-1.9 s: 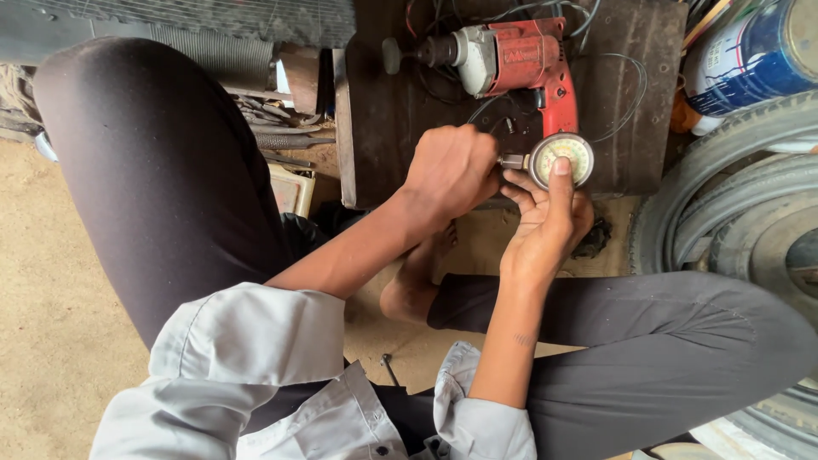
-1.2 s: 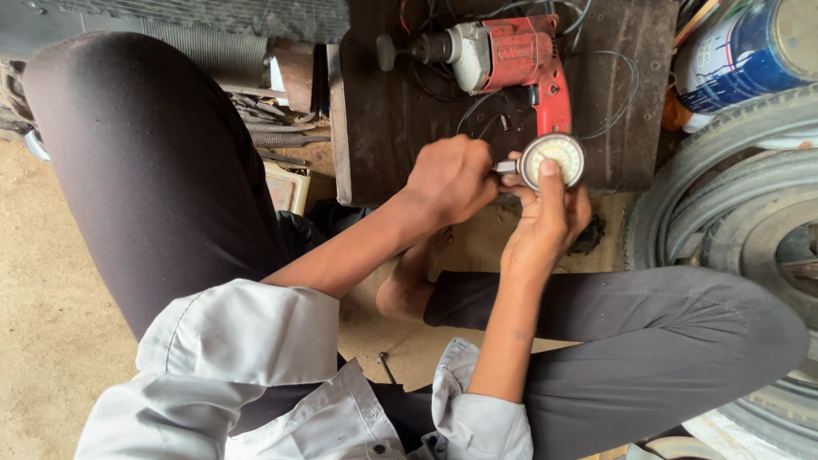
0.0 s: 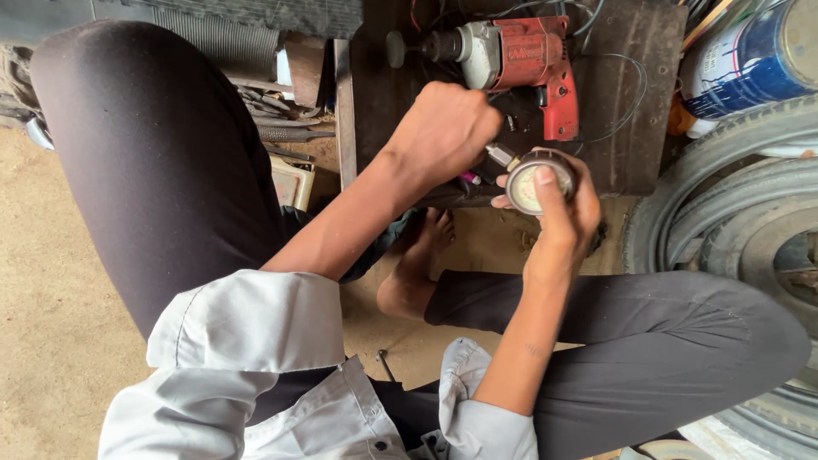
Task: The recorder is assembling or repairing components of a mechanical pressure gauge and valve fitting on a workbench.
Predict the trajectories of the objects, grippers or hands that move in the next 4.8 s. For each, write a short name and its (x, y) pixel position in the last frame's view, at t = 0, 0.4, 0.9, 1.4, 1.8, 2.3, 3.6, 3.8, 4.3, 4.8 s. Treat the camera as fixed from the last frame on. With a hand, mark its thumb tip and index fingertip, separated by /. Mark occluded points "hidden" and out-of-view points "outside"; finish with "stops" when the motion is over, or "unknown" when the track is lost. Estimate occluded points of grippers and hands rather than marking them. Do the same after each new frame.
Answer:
round pressure gauge with brass stem: (538, 183) (534, 173) (547, 202) (535, 165) (529, 155) (514, 173) (460, 39) (464, 43) (482, 122) (450, 108)
left hand: (483, 134)/(469, 132) (473, 125)/(457, 134) (483, 175)/(481, 157) (472, 129)/(465, 124) (476, 106)/(465, 111) (468, 111)/(457, 123) (475, 47)/(470, 53) (471, 47)/(466, 49) (474, 142)/(472, 121) (427, 126)/(427, 114)
right hand: (546, 168)/(538, 155) (544, 167)/(533, 154) (534, 203)/(547, 170) (511, 177)/(549, 130) (549, 167)/(548, 133) (529, 185)/(533, 143) (542, 165)/(528, 160) (503, 167)/(504, 195) (504, 167)/(502, 176) (513, 159)/(516, 148)

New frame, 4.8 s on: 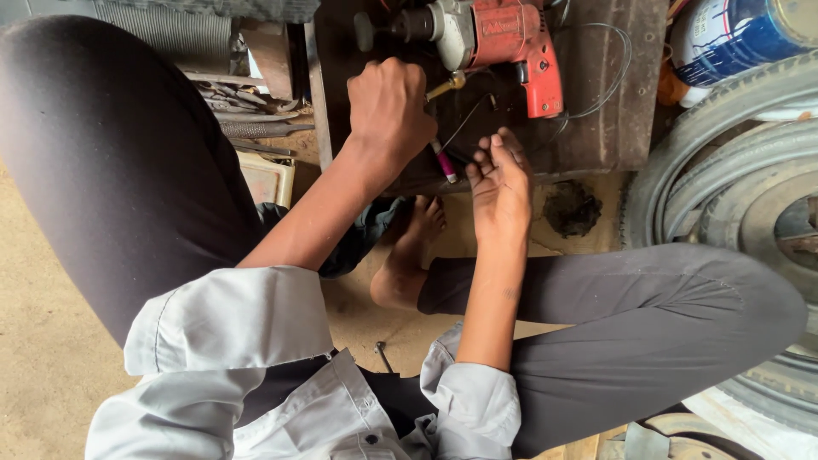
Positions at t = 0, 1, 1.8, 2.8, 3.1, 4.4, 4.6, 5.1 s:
round pressure gauge with brass stem: (429, 95) (438, 81) (424, 139) (425, 102) (448, 94) (497, 151) (497, 140) (455, 84)
small pink thread spool: (445, 164) (439, 166) (465, 142) (447, 144) stops
left hand: (408, 115)/(407, 102) (442, 100)/(419, 85) (485, 118)/(487, 118) (421, 129)/(418, 100) (456, 105)/(438, 90) (530, 122)/(523, 109) (544, 162)/(522, 112) (480, 107)/(463, 65)
right hand: (499, 142)/(502, 131) (441, 182)/(443, 188) (516, 133)/(481, 141) (550, 148)/(538, 159) (493, 139)/(504, 107) (527, 163)/(506, 144) (517, 162)/(520, 151) (530, 136)/(526, 124)

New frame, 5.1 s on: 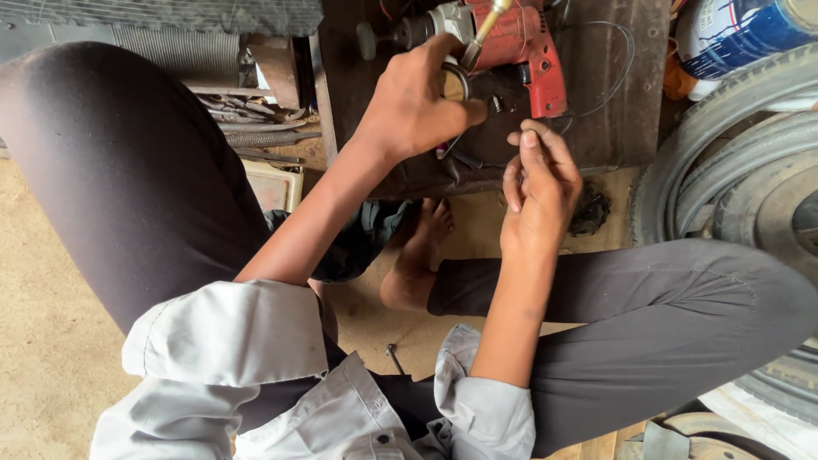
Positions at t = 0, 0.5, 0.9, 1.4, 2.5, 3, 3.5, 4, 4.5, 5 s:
round pressure gauge with brass stem: (451, 84) (461, 125) (463, 127) (458, 118) (457, 122) (457, 127) (457, 129) (456, 135) (458, 132) (465, 134)
thin pink thread: hidden hidden hidden (500, 121) (504, 127) (511, 134) (507, 133) (503, 132) (503, 135) (511, 137)
left hand: (478, 106)/(459, 65) (489, 123)/(490, 108) (498, 136)/(496, 123) (483, 107)/(482, 106) (484, 114)/(481, 112) (501, 122)/(494, 122) (507, 124)/(500, 116) (496, 115)/(496, 121) (493, 103)/(492, 106) (496, 142)/(495, 123)
right hand: (530, 134)/(526, 122) (510, 134)/(529, 111) (507, 135)/(527, 124) (507, 138)/(510, 133) (514, 138)/(514, 135) (536, 132)/(536, 128) (523, 139)/(526, 132) (523, 135)/(528, 127) (516, 169)/(520, 167) (528, 141)/(529, 138)

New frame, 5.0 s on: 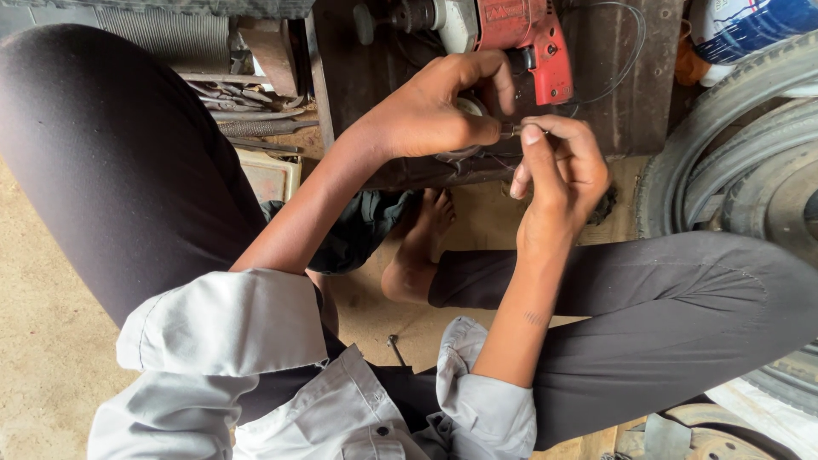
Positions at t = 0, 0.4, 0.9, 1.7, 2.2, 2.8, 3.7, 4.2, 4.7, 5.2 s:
round pressure gauge with brass stem: (465, 124) (467, 127) (467, 127) (458, 121) (461, 116) (477, 114) (490, 93) (488, 83) (490, 87) (490, 90)
thin pink thread: (514, 126) (514, 126) (513, 125) (510, 166) hidden hidden hidden hidden hidden hidden
left hand: (498, 132)/(497, 112) (490, 141)/(498, 120) (489, 148)/(491, 121) (492, 126)/(486, 120) (481, 120)/(482, 112) (509, 157)/(507, 82) (498, 133)/(506, 66) (507, 129)/(505, 64) (513, 130)/(505, 76) (503, 143)/(506, 65)
right hand: (531, 130)/(532, 128) (530, 128)/(532, 123) (533, 124)/(534, 121) (569, 133)/(571, 134) (497, 131)/(512, 109) (548, 126)/(549, 119) (522, 132)/(529, 128) (516, 127)/(528, 119) (523, 138)/(529, 138) (516, 147)/(527, 139)

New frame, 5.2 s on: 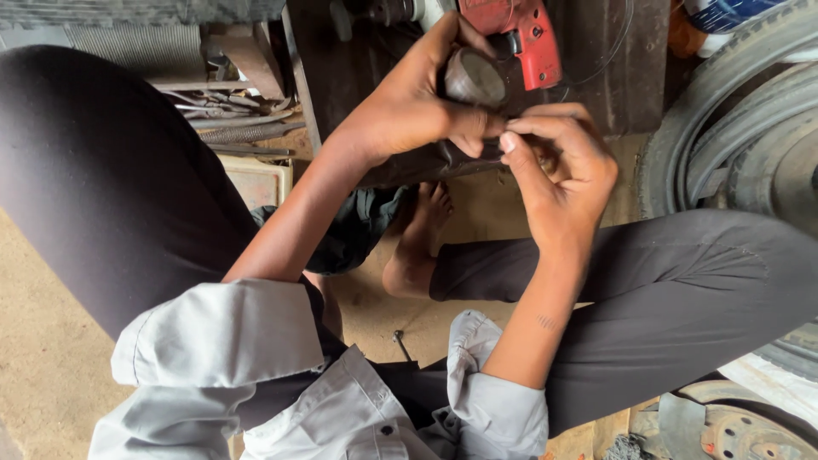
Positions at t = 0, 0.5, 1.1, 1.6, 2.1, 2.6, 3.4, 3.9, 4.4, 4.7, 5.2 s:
round pressure gauge with brass stem: (476, 79) (484, 75) (473, 102) (465, 107) (452, 94) (423, 74) (423, 73) (424, 66) (442, 90) (446, 105) (440, 114)
left hand: (492, 133)/(491, 52) (526, 93)/(496, 55) (490, 111)/(488, 97) (493, 119)/(493, 108) (483, 85)/(480, 80) (447, 12)/(440, 19) (449, 7)/(442, 7) (436, 4)/outside (464, 55)/(452, 39) (482, 103)/(467, 89) (478, 82)/(467, 82)
right hand: (505, 136)/(516, 128) (522, 126)/(522, 117) (504, 133)/(504, 131) (505, 126)/(498, 125) (510, 128)/(498, 121) (463, 129)/(449, 125) (516, 119)/(505, 113) (439, 141)/(425, 138) (489, 125)/(484, 121) (503, 121)/(502, 116) (483, 123)/(475, 120)

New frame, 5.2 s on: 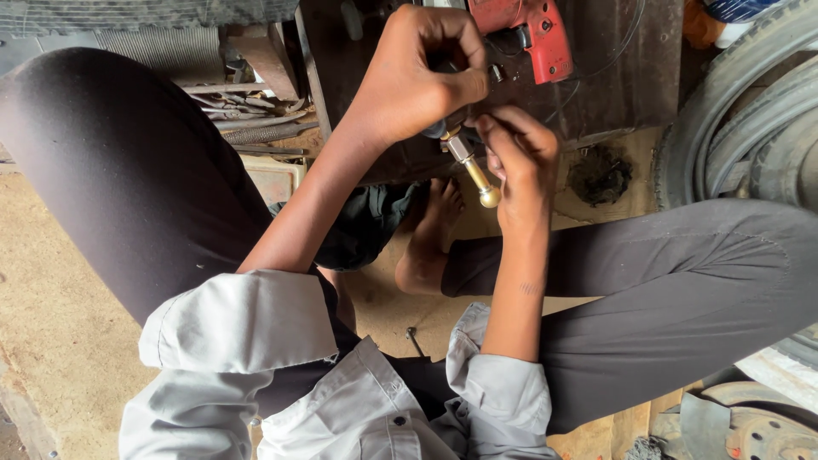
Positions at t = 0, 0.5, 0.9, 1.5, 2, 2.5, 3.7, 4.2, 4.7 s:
round pressure gauge with brass stem: (442, 112) (420, 85) (417, 76) (414, 62) (417, 62) (440, 88) (419, 74) (430, 90) (451, 86)
left hand: (479, 80)/(469, 80) (445, 15)/(427, 35) outside/(401, 25) outside/(386, 9) outside/(390, 17) (443, 11)/(419, 15) (430, 0)/(421, 2) (455, 9)/(439, 56) (493, 94)/(468, 91)
right hand: (486, 121)/(478, 118) (436, 138)/(425, 132) (428, 131)/(417, 128) (418, 133)/(408, 129) (428, 135)/(418, 129) (464, 117)/(461, 111) (430, 143)/(418, 137) (452, 125)/(446, 113) (502, 111)/(490, 98)

